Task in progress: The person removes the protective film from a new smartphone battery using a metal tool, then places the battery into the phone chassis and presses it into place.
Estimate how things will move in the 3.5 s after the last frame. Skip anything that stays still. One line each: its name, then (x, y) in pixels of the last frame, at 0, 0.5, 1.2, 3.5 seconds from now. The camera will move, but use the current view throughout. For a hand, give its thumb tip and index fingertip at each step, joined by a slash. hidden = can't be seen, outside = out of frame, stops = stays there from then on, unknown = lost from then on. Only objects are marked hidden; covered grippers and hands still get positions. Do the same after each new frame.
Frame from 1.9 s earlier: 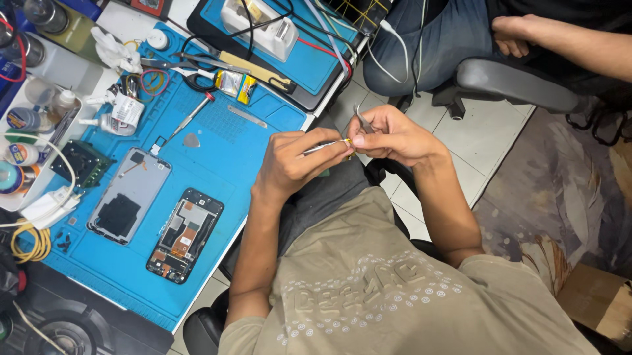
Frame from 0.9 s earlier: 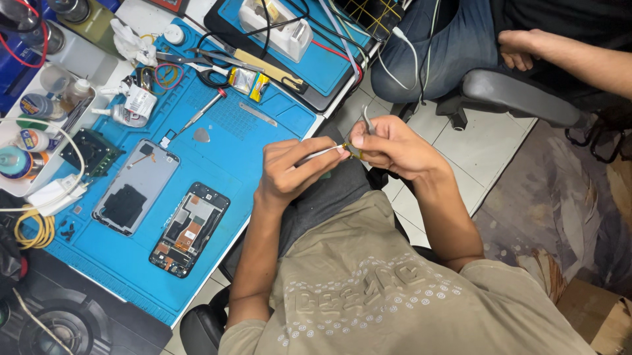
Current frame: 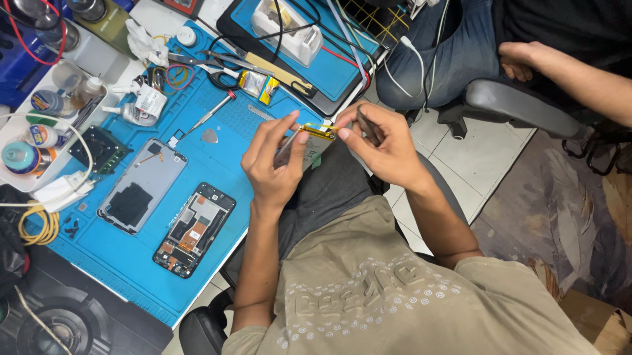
white-labelled phone battery with green sticker: (306, 147) (267, 134) (244, 121) (228, 101)
curved metal tweezers: (366, 126) (314, 102) (262, 103) (242, 147)
left hand: (306, 131)/(296, 112) (245, 122)/(232, 104) (213, 122)/(189, 99) (4, 274)/outside
right hand: (339, 133)/(338, 127) (293, 122)/(290, 90) (258, 129)/(255, 102) (241, 148)/(245, 136)

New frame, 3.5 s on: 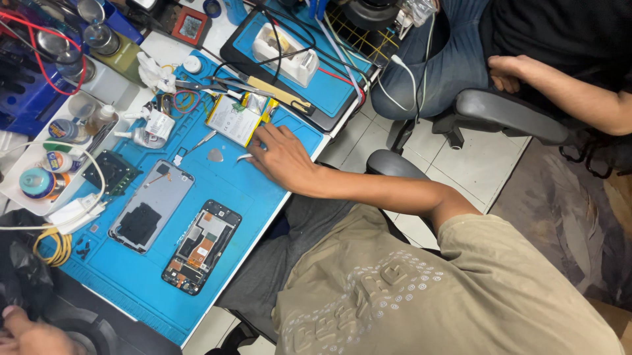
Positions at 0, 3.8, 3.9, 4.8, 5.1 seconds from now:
white-labelled phone battery with green sticker: (234, 120) (229, 106) stops
curved metal tweezers: (251, 160) (254, 142) stops
white pouch with blue lettering: hidden outside outside (218, 256) (240, 226)
black plastic bag: (22, 271) outside outside outside outside
left hand: (25, 295)/(5, 299) outside outside (208, 259)/(200, 258) (232, 241)/(237, 235)
right hand: (248, 163)/(252, 152) outside outside (217, 217)/(197, 207) (250, 167)/(234, 143)

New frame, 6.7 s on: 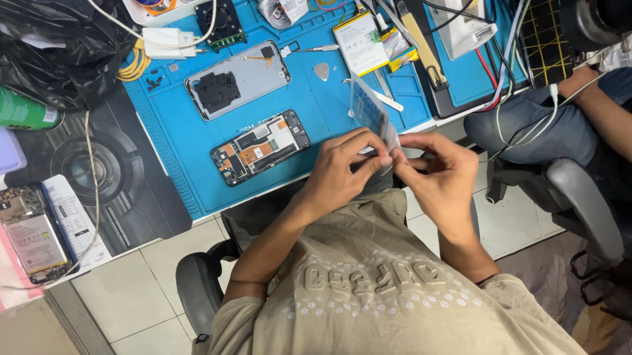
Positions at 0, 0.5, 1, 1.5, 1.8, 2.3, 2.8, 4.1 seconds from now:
white pouch with blue lettering: (373, 114) (386, 108) (385, 140) (392, 150) (382, 141) (370, 137) (377, 146) (351, 140)
new grey realme battery: hidden hidden hidden hidden hidden hidden (402, 141) (412, 127)
clear protective film sleeve: hidden hidden hidden hidden hidden hidden (409, 141) (416, 127)
left hand: (390, 160)/(383, 152) (378, 150)/(365, 159) (410, 175)/(388, 106) (405, 178)/(403, 113) (405, 165)/(407, 105) (396, 163)/(405, 102) (343, 177)/(356, 123) (341, 151)/(346, 113)
right hand: (396, 154)/(402, 143) (408, 139)/(418, 127) (412, 144)/(409, 137) (417, 161)/(412, 143) (426, 138)/(410, 126) (392, 150)/(386, 137) (425, 145)/(422, 138) (446, 126)/(446, 130)

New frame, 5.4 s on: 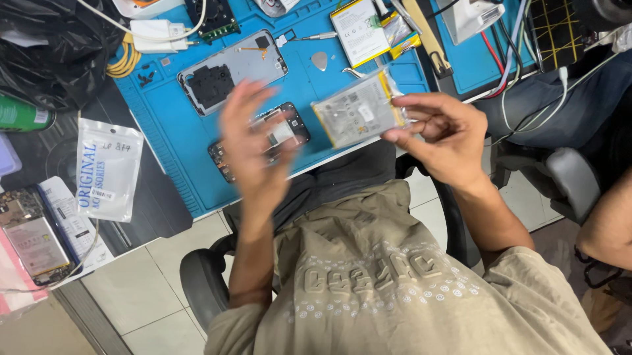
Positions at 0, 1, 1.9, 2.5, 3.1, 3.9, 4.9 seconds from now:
new grey realme battery: (359, 110) (342, 119) (343, 119) (337, 119) (307, 135) (341, 108) (275, 101)
clear protective film sleeve: (363, 109) (348, 118) (351, 118) (349, 116) (260, 156) (41, 189) (77, 192)
open black phone chassis: (259, 141) (259, 141) (259, 141) (259, 141) (259, 141) (259, 141) (246, 135)
left hand: (293, 140)/(243, 93) (368, 137)/(320, 75) (368, 137)/(325, 77) (352, 138)/(318, 83) (258, 154)/(242, 135) (75, 182)/(20, 177) (254, 168)/(166, 111)
right hand: (394, 133)/(400, 101) (388, 130)/(394, 119) (382, 108)/(392, 99) (397, 102)/(388, 94) (335, 128)/(334, 126) (341, 96)/(336, 82) (280, 99)/(270, 76)

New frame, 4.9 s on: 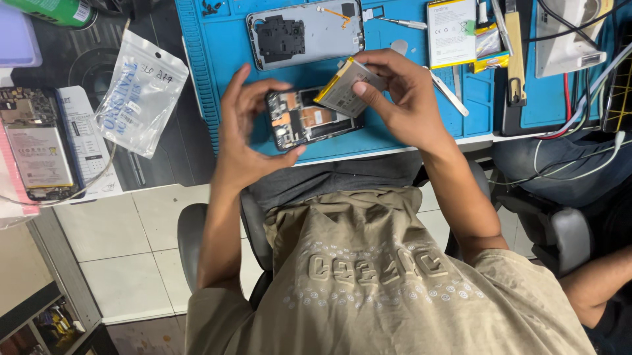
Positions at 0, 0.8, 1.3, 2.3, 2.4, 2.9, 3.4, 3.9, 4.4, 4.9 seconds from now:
new grey realme battery: (350, 89) (357, 83) (370, 79) (401, 83) (404, 85) (398, 94) (401, 107) (398, 114) (397, 113) (386, 113)
open black phone chassis: (314, 114) (340, 60) (353, 58) (391, 58) (392, 60) (390, 70) (392, 78) (389, 88) (384, 89) (378, 89)
left hand: (307, 148)/(246, 67) (347, 94)/(309, 47) (350, 94)/(314, 39) (386, 93)/(358, 22) (385, 94)/(360, 21) (379, 103)/(358, 27) (380, 110)/(360, 32) (378, 118)/(359, 36) (395, 138)/(353, 44) (407, 120)/(348, 50)
right hand: (356, 88)/(354, 62) (363, 84)/(374, 61) (378, 77)/(389, 51) (407, 82)/(433, 49) (411, 85)/(437, 55) (444, 108)/(437, 65) (433, 113)/(449, 68) (433, 118)/(437, 106) (427, 119)/(431, 110) (423, 119)/(430, 113)

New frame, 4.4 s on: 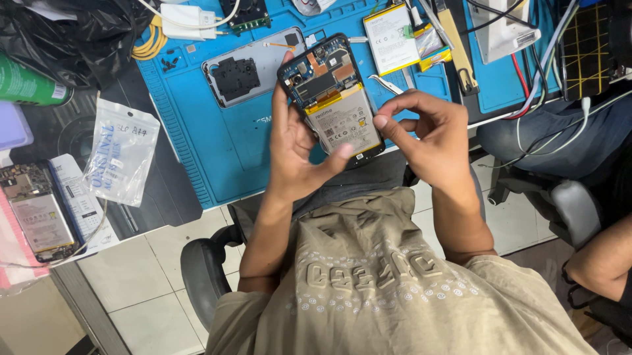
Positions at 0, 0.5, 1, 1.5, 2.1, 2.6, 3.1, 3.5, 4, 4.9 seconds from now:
new grey realme battery: (343, 121) (335, 123) (345, 119) (350, 117) (349, 109) (349, 113) (357, 111) (359, 111) (364, 107) (382, 84)
open black phone chassis: (331, 101) (325, 101) (333, 99) (340, 96) (336, 92) (338, 90) (348, 89) (355, 87) (365, 84) (387, 59)
left hand: (348, 145)/(285, 67) (357, 126)/(285, 73) (348, 147)/(277, 71) (352, 150)/(283, 78) (364, 128)/(294, 73) (339, 115)/(330, 97) (336, 113)/(336, 89) (346, 108)/(319, 96) (323, 98)/(316, 101) (350, 104)/(340, 105)
right hand: (379, 120)/(381, 111) (373, 121)/(379, 114) (380, 115)/(385, 108) (387, 115)/(392, 107) (387, 108)/(392, 105) (387, 112)/(393, 106) (363, 127)/(385, 88) (365, 121)/(386, 98) (368, 115)/(391, 98) (383, 97)/(408, 79)

